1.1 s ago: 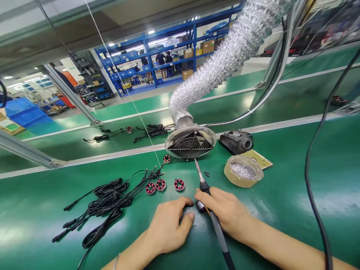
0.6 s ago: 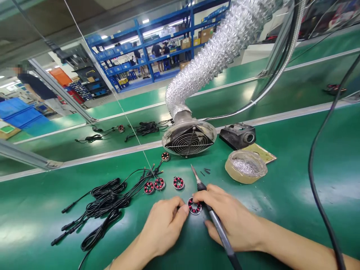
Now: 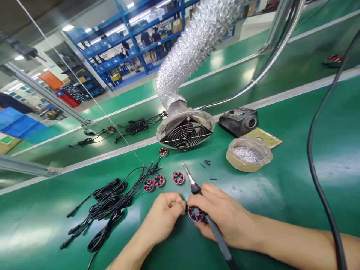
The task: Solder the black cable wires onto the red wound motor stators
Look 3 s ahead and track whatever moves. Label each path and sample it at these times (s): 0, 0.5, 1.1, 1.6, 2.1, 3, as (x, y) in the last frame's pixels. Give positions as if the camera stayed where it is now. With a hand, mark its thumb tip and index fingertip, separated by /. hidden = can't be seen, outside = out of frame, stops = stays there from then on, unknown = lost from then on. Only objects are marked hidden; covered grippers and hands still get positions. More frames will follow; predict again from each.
soldering iron: (207, 216) (208, 218) (208, 218) (209, 205) (210, 202) (211, 203)
red wound motor stator: (196, 213) (196, 214) (196, 215) (197, 208) (198, 205) (200, 202)
thin silver solder wire: (115, 127) (115, 127) (115, 127) (115, 127) (109, 150) (55, 162)
left hand: (183, 202)/(177, 211) (185, 202)/(181, 209) (189, 219)/(184, 227) (163, 205)/(166, 208) (135, 186)/(137, 189) (44, 248)/(52, 250)
right hand: (202, 215)/(191, 210) (204, 219)/(191, 210) (206, 216)/(192, 212) (203, 207)/(190, 201) (203, 205)/(191, 199) (206, 202)/(192, 195)

